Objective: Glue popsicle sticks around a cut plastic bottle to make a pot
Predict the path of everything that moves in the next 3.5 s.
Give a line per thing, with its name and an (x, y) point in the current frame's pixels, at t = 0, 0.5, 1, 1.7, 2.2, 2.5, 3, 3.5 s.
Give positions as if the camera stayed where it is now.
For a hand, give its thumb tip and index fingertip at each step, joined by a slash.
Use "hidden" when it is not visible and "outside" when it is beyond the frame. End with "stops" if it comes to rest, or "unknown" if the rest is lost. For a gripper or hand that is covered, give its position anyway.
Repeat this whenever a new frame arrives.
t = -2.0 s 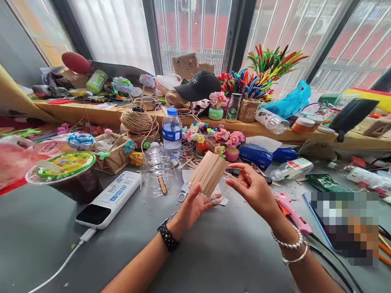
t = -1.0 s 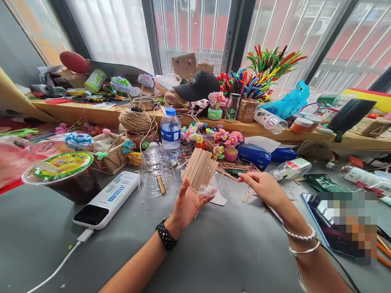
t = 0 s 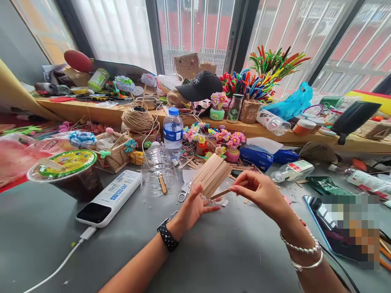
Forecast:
wooden popsicle stick: (224, 192) (224, 185) (224, 184) (223, 185) (224, 185) (225, 190) stops
left hand: (202, 183)/(205, 174) (203, 183)/(207, 175) (213, 194)/(203, 176) (217, 198)/(203, 173) (218, 198)/(202, 173) (219, 197)/(204, 173) (216, 197)/(207, 175) (215, 193)/(203, 174)
right hand: (230, 189)/(236, 189) (225, 183)/(232, 167) (225, 181)/(230, 166) (223, 181)/(228, 166) (223, 183)/(231, 163) (223, 183)/(227, 165) (226, 181)/(234, 167) (232, 176)/(232, 167)

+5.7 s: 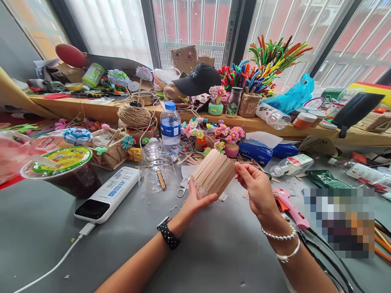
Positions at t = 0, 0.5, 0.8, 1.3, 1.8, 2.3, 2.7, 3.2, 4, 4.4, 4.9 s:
wooden popsicle stick: (226, 181) (226, 188) (226, 188) (223, 188) (226, 188) (226, 187) (221, 188) (247, 216) (237, 232) (236, 231) (234, 218)
left hand: (218, 193)/(199, 169) (222, 202)/(211, 170) (217, 200)/(209, 168) (214, 195)/(202, 167) (217, 196)/(211, 169) (217, 195)/(207, 172) (209, 192)/(203, 171) (204, 188)/(210, 185) (223, 198)/(225, 205) (219, 207)/(219, 207) (232, 211)/(230, 221)
right hand: (237, 165)/(235, 172) (230, 175)/(230, 180) (229, 177)/(227, 181) (226, 182)/(225, 186) (228, 178)/(227, 182) (228, 174)/(228, 178) (222, 177)/(223, 183) (236, 179)/(227, 193) (235, 207)/(234, 220) (232, 212)/(232, 225) (245, 197)/(241, 204)

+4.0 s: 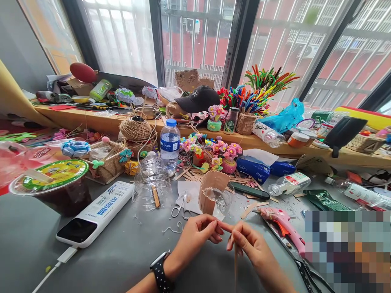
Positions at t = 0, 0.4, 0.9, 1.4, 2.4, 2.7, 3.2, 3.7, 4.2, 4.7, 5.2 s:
wooden popsicle stick: (236, 262) (235, 261) (232, 244) (229, 234) (227, 232) stops
pink hot glue gun: (281, 217) (281, 217) (281, 217) (282, 215) (283, 213) (285, 209) (261, 216) (256, 217) stops
left hand: (221, 221)/(223, 228) (217, 231)/(217, 231) (231, 236)/(228, 248) (229, 240)/(227, 240) (222, 232)/(222, 231) (221, 235)/(222, 230) (222, 235)/(218, 237) (222, 236)/(218, 238) stops
right hand: (234, 231)/(233, 247) (231, 237)/(231, 253) (244, 220)/(240, 227) (272, 212)/(269, 219) (281, 222)/(292, 219) (282, 218)/(290, 220) (263, 227)/(270, 224) (261, 229)/(264, 224) (262, 228)/(263, 223) (260, 228)/(261, 221) (259, 229)/(261, 221)

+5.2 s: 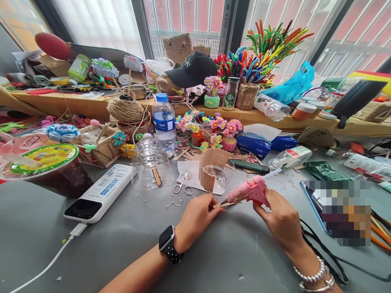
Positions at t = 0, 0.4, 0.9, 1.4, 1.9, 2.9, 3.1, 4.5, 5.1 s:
right hand: (257, 199)/(258, 192) (258, 198)/(259, 192) (263, 198)/(262, 191) (261, 198)/(260, 190) (263, 198)/(262, 190) (264, 197)/(263, 191) (266, 197)/(265, 187) (259, 197)/(264, 187) (265, 196)/(263, 180)

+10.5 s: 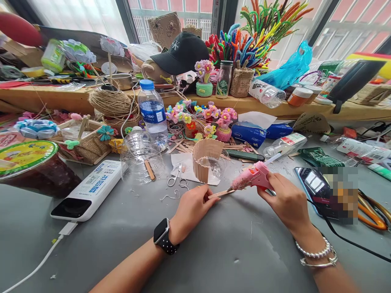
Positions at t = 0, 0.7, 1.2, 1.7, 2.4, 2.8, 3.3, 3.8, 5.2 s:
pink hot glue gun: (254, 175) (255, 175) (255, 175) (256, 175) (259, 175) (260, 174) (261, 175) (262, 174) (265, 173)
right hand: (263, 183)/(262, 175) (264, 182)/(264, 175) (265, 183)/(263, 175) (267, 183)/(265, 175) (269, 182)/(267, 174) (271, 183)/(268, 175) (271, 181)/(269, 174) (273, 181)/(271, 174) (266, 182)/(274, 182)

